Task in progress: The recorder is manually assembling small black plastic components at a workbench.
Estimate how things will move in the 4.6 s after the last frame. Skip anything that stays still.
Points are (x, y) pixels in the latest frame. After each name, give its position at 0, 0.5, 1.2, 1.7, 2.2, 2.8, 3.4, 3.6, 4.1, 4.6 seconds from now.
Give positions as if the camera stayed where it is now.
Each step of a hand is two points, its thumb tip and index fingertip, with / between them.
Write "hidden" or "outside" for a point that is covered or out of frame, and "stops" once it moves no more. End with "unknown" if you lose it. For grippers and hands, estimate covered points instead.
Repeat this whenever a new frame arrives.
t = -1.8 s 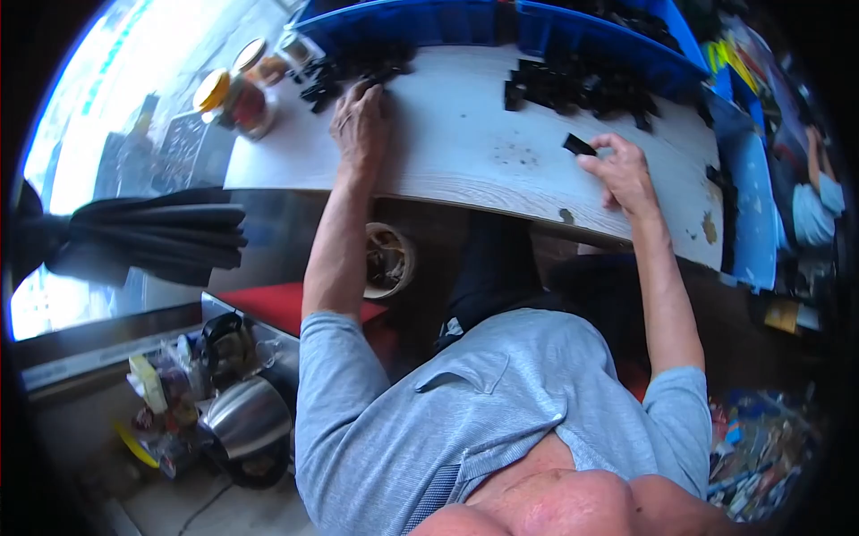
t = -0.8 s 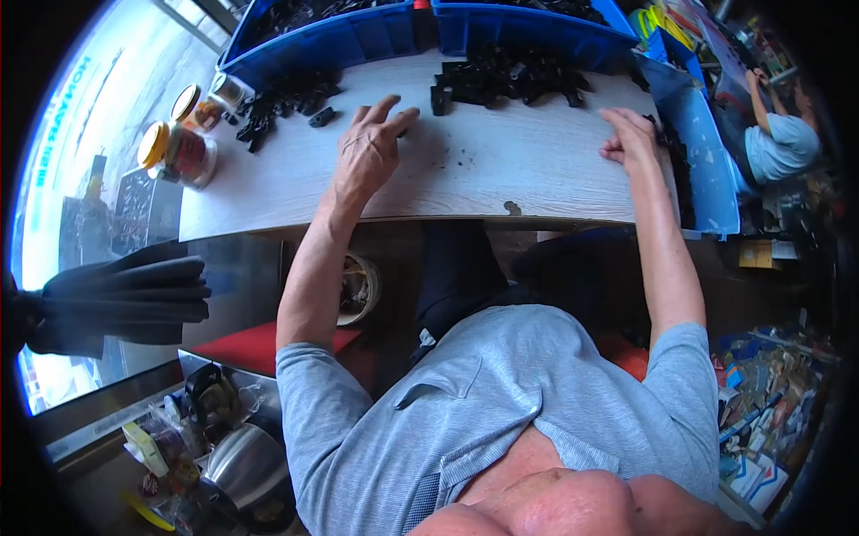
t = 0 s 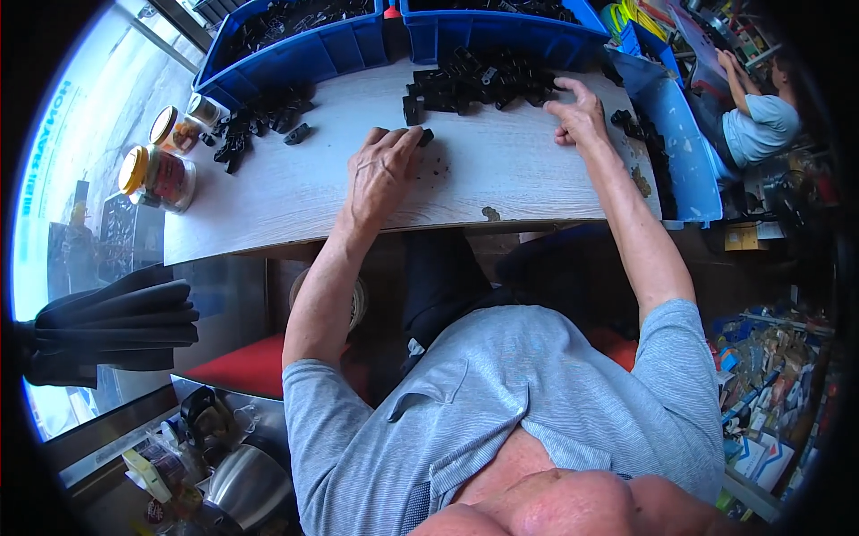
black rectangular plastic housing: (552, 95) (536, 109) (520, 144) (522, 142) (537, 123) hidden hidden hidden hidden hidden
small black plastic insert: (297, 134) (297, 134) (297, 134) (297, 134) (332, 128) (377, 123) (380, 120) (392, 127) (518, 142) hidden
black rectangular plastic housing: hidden (549, 81) (549, 81) (549, 81) (549, 81) (549, 81) (551, 92) (554, 93) (528, 143) (528, 146)
left hand: (412, 152)/(419, 127) (413, 145)/(416, 126) (498, 147)/(516, 134) (494, 161)/(519, 132) (318, 122)/(308, 103) (370, 138)/(377, 117) (368, 145)/(375, 115) (378, 145)/(383, 122) (501, 143)/(516, 126) (505, 156)/(526, 136)
right hand: (546, 103)/(555, 82) (533, 117)/(541, 107) (519, 154)/(510, 137) (520, 153)/(509, 139) (535, 131)/(543, 125) (562, 90)/(572, 84) (558, 96)/(563, 96) (550, 102)/(559, 96) (524, 155)/(518, 138) (530, 157)/(520, 141)

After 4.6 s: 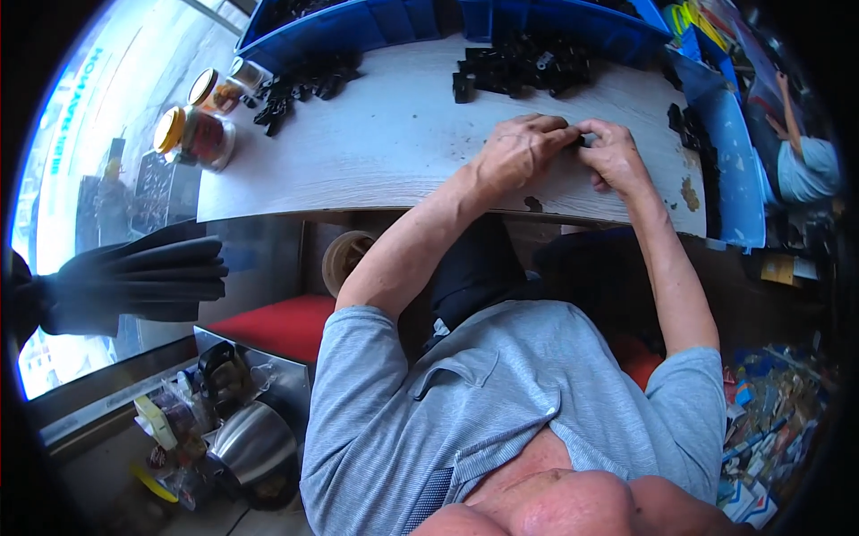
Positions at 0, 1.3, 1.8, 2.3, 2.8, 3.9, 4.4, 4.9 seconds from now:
black rectangular plastic housing: (578, 139) (644, 103) hidden hidden hidden hidden hidden hidden
small black plastic insert: hidden (407, 109) (409, 87) (416, 76) (463, 102) hidden hidden hidden
black rectangular plastic housing: hidden hidden hidden (563, 96) (548, 112) (557, 123) (551, 123) (554, 113)
left hand: (554, 146)/(578, 128) (400, 112)/(404, 97) (405, 92)/(400, 83) (417, 84)/(410, 77) (454, 115)/(456, 95) (530, 128)/(554, 115) (536, 135)/(545, 112) (357, 69)/(350, 71)
right hand: (579, 151)/(571, 132) (639, 108)/(642, 110) (578, 87)/(584, 92) (561, 91)/(564, 95) (556, 121)/(567, 107) (559, 133)/(553, 116) (552, 132)/(552, 117) (556, 123)/(566, 115)

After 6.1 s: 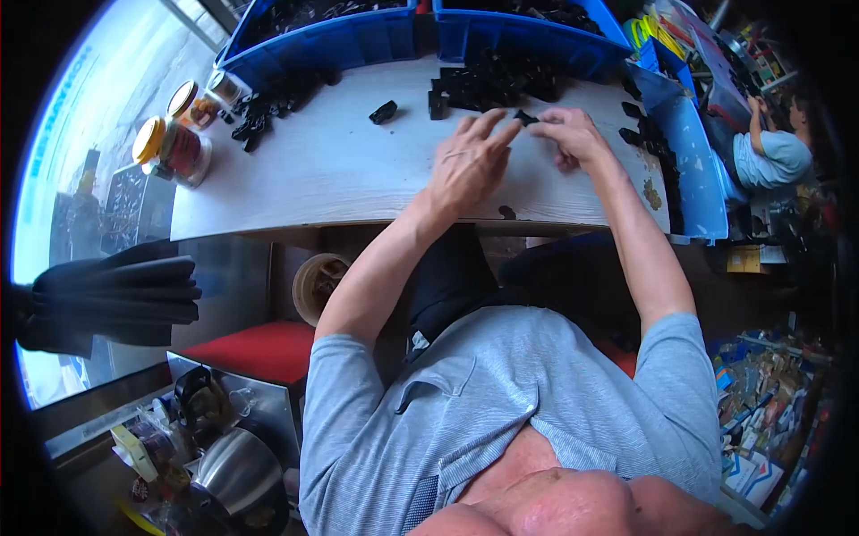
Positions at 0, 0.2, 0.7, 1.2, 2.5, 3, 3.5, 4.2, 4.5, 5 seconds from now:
small black plastic insert: (384, 113) (384, 113) (390, 105) (496, 136) hidden hidden hidden hidden hidden hidden
black rectangular plastic housing: (526, 118) (528, 139) (510, 131) (509, 139) (514, 136) (532, 124) hidden hidden hidden hidden
small black plastic insert: hidden hidden hidden hidden hidden (336, 116) (431, 130) (422, 124) (455, 133) (507, 137)
left hand: (504, 147)/(513, 125) (514, 145)/(520, 130) (388, 122)/(389, 102) (483, 134)/(491, 123) (253, 134)/(249, 113) (334, 128)/(334, 109) (413, 146)/(422, 125) (416, 139)/(418, 118) (446, 145)/(449, 123) (497, 135)/(515, 120)
right hand: (532, 125)/(539, 121) (528, 133)/(532, 145) (517, 138)/(527, 123) (514, 149)/(510, 135) (518, 147)/(522, 133) (535, 133)/(543, 127) (574, 105)/(583, 103) (513, 107)/(519, 111) (519, 132)/(527, 129) (524, 146)/(518, 128)

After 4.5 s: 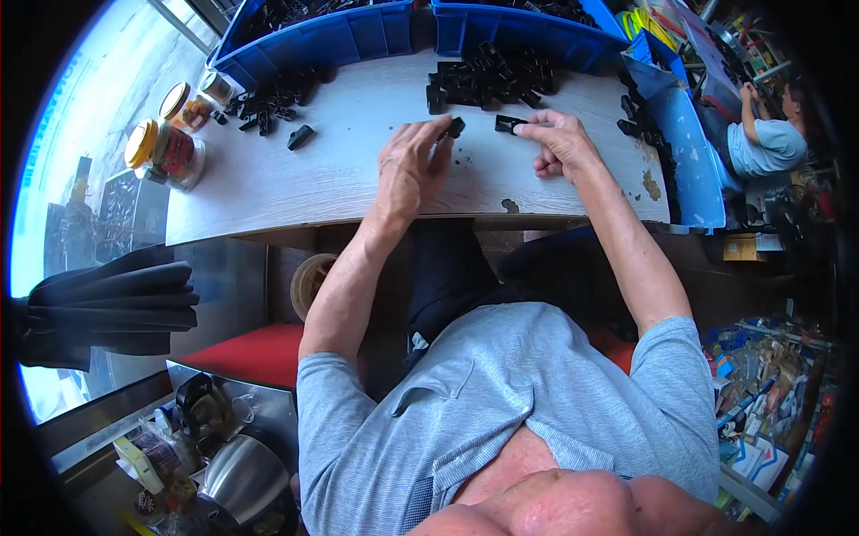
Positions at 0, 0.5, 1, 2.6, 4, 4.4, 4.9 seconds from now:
small black plastic insert: (455, 127) (507, 131) hidden hidden hidden hidden hidden
black rectangular plastic housing: (509, 125) (519, 129) (530, 131) hidden hidden hidden hidden
small black plastic insert: (301, 137) (301, 137) (301, 137) (362, 110) hidden (453, 126) (483, 120)
left hand: (446, 140)/(449, 117) (497, 129)/(514, 114) (499, 143)/(522, 120) (364, 117)/(357, 105) (438, 131)/(436, 112) (445, 138)/(441, 126) (485, 121)/(483, 108)
right hand: (519, 126)/(525, 123) (523, 140)/(517, 122) (521, 139)/(514, 124) (523, 94)/(530, 94) (491, 132)/(493, 130) stops

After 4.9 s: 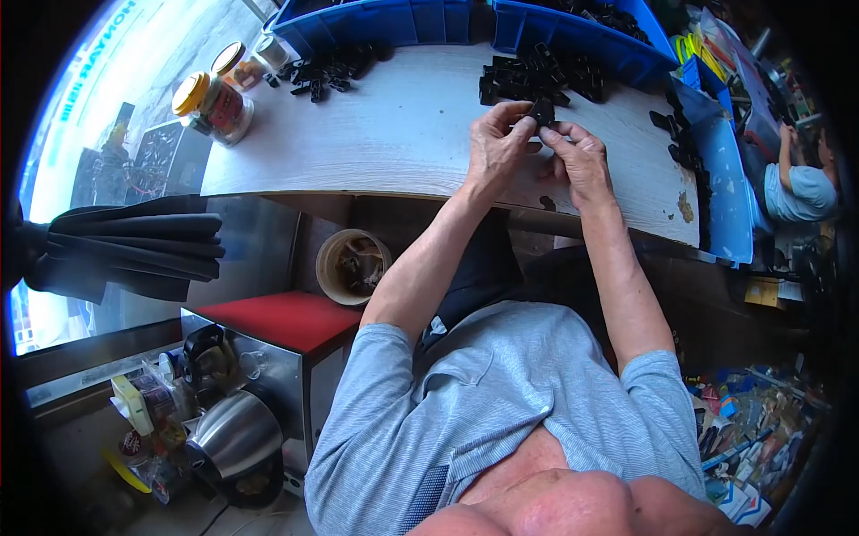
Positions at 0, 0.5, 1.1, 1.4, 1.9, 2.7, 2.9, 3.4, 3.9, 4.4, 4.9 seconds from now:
small black plastic insert: (533, 117) (524, 120) (514, 123) (515, 117) hidden hidden hidden hidden hidden hidden hidden
black rectangular plastic housing: (544, 111) (532, 123) (524, 123) (523, 117) (527, 125) (529, 134) (521, 136) (578, 117) hidden hidden hidden
small black plastic insert: hidden hidden hidden hidden hidden hidden hidden hidden (400, 101) (448, 113) (541, 113)
black rectangular plastic housing: hidden hidden hidden hidden hidden hidden hidden hidden hidden (550, 102) (559, 121)
left hand: (534, 118)/(533, 106) (521, 123)/(523, 109) (514, 128)/(514, 110) (515, 124)/(516, 108) (510, 136)/(522, 121) (504, 149)/(525, 128) (449, 111)/(445, 87) (338, 103)/(336, 85) (395, 119)/(397, 97) (440, 126)/(448, 105) (530, 117)/(540, 97)
right hand: (542, 131)/(539, 131) (530, 136)/(535, 124) (528, 133)/(531, 132) (528, 140)/(529, 139) (531, 143)/(524, 114) (523, 147)/(521, 131) (522, 147)/(525, 133) (576, 125)/(583, 122) (602, 109)/(607, 108) (554, 110)/(559, 107) (557, 131)/(561, 117)

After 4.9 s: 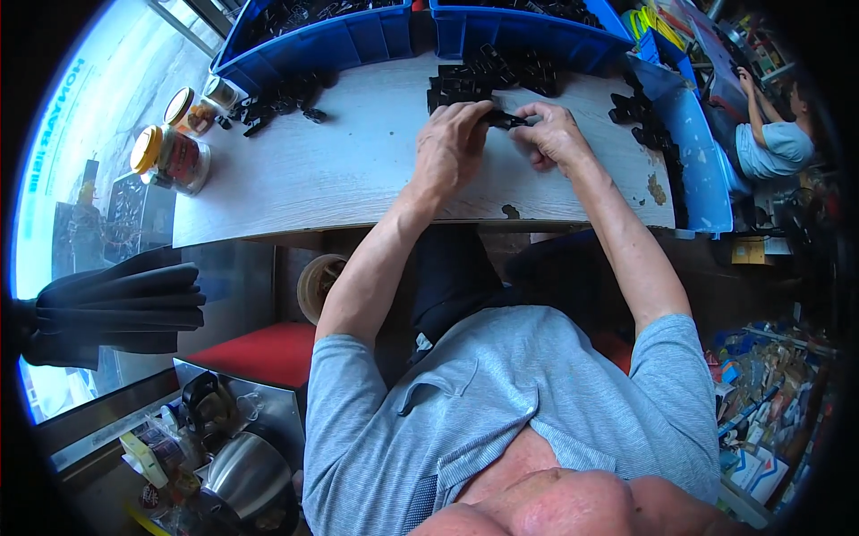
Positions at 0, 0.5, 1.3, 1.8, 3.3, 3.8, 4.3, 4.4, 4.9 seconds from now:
small black plastic insert: (315, 115) (315, 115) (315, 115) (315, 115) (399, 124) (398, 112) (409, 119) stops
black rectangular plastic housing: hidden hidden hidden hidden hidden (502, 102) (508, 112) (507, 113) (502, 121)
left hand: (482, 124)/(490, 102) (493, 127)/(508, 110) (494, 138)/(517, 118) (475, 132)/(478, 107) (383, 131)/(389, 114) (390, 128)/(394, 107) (397, 132)/(402, 114) stops
right hand: (513, 132)/(516, 116) (519, 132)/(513, 114) (520, 139)/(511, 119) (517, 137)/(516, 121) (479, 105)/(498, 95) (504, 110)/(507, 109) (512, 116)/(517, 114) (512, 118)/(515, 115) (509, 126)/(513, 116)

